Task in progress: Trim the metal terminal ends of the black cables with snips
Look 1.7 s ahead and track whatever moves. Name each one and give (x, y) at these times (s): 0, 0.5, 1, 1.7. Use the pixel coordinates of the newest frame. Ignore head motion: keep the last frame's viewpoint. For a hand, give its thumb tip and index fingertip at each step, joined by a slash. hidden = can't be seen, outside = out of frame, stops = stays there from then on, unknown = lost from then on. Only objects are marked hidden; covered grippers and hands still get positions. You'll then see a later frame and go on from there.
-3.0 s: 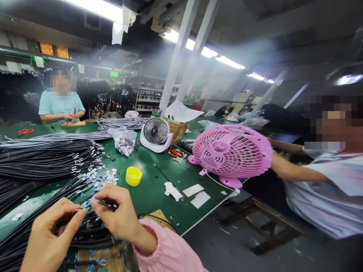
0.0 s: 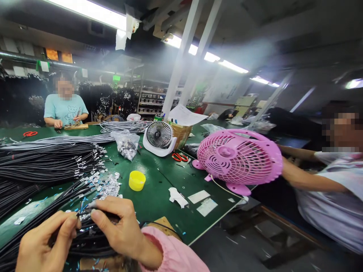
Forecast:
black thread snips: (111, 217) (109, 211) (110, 207) (113, 216)
black cable: (69, 221) (71, 220) (75, 219) (82, 219)
right hand: (88, 216)/(88, 219) (84, 216)/(94, 219) (85, 213)/(95, 227) (88, 215)/(100, 223)

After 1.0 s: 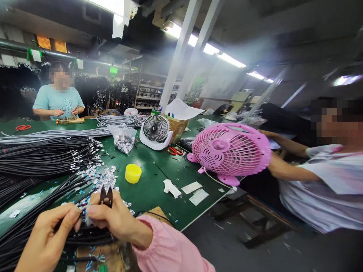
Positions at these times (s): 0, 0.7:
black thread snips: (106, 199) (109, 208)

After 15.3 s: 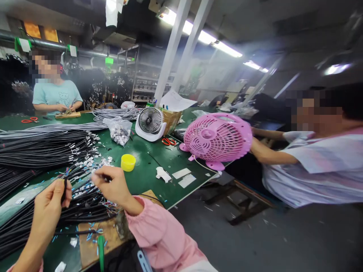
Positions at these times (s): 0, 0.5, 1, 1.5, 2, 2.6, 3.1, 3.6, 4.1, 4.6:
black thread snips: (105, 178) (97, 151) (95, 162) (104, 177) (105, 180) (109, 173) (108, 177) (127, 174) (98, 173) (106, 175)
black cable: (64, 189) (54, 184) hidden hidden hidden hidden hidden hidden hidden hidden
black cable: hidden hidden (70, 160) (71, 175) (72, 178) (69, 179) (78, 182) (77, 183) (73, 177) (74, 178)
left hand: (66, 175)/(69, 191) (61, 183)/(56, 175) (72, 158)/(67, 155) (79, 174)/(77, 175) (74, 176)/(77, 176) (79, 176)/(78, 186) (85, 177)/(87, 184) (90, 174)/(82, 197) (84, 172)/(81, 179) (79, 177)/(82, 175)
right hand: (86, 176)/(88, 181) (89, 147)/(91, 157) (83, 162)/(79, 161) (90, 171)/(83, 166) (88, 176)/(79, 175) (90, 171)/(87, 178) (94, 180)/(103, 188) (113, 161)/(104, 164) (86, 174)/(89, 169) (86, 173)/(89, 172)

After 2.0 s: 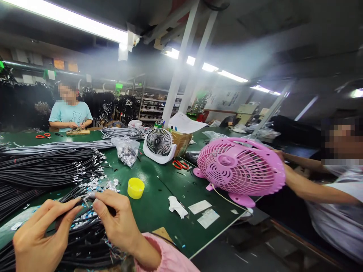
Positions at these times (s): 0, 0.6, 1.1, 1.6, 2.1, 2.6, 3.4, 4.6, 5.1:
black thread snips: (110, 210) (115, 202) (113, 207) (134, 204) (103, 200) (111, 203) (118, 192) (112, 215) (112, 214)
black cable: (75, 204) (71, 207) (80, 210) (79, 211) (76, 204) (76, 206) (77, 215) stops
left hand: (77, 203)/(80, 202) (82, 205)/(79, 215) (88, 206)/(89, 213) (94, 202)/(82, 228) (88, 200)/(84, 205) (82, 205)/(85, 202) (86, 210)/(85, 220) unknown
right hand: (92, 203)/(82, 200) (94, 197)/(90, 206) (98, 209)/(106, 221) (119, 187)/(110, 188) (89, 202)/(93, 194) (90, 199)/(93, 197) (96, 196)/(101, 210) (91, 210)/(85, 205) (94, 208)/(86, 204)

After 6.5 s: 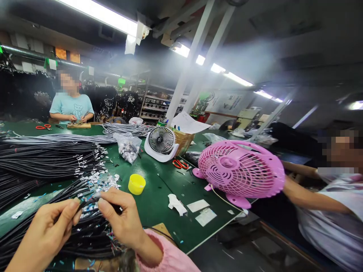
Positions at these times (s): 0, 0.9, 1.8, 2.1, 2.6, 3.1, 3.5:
black thread snips: (116, 209) (131, 189) (124, 192) (117, 206) (115, 205) (117, 208) (109, 237)
left hand: (88, 199)/(66, 234) (87, 206)/(81, 225) (92, 209)/(81, 223) (90, 211)/(85, 219) (87, 209)/(82, 216) (88, 210)/(83, 221) (86, 206)/(82, 222)
right hand: (97, 200)/(91, 208) (112, 181)/(113, 198) (107, 185)/(107, 190) (96, 199)/(94, 206) (97, 199)/(100, 212) (98, 201)/(94, 212) (94, 212)/(92, 220)

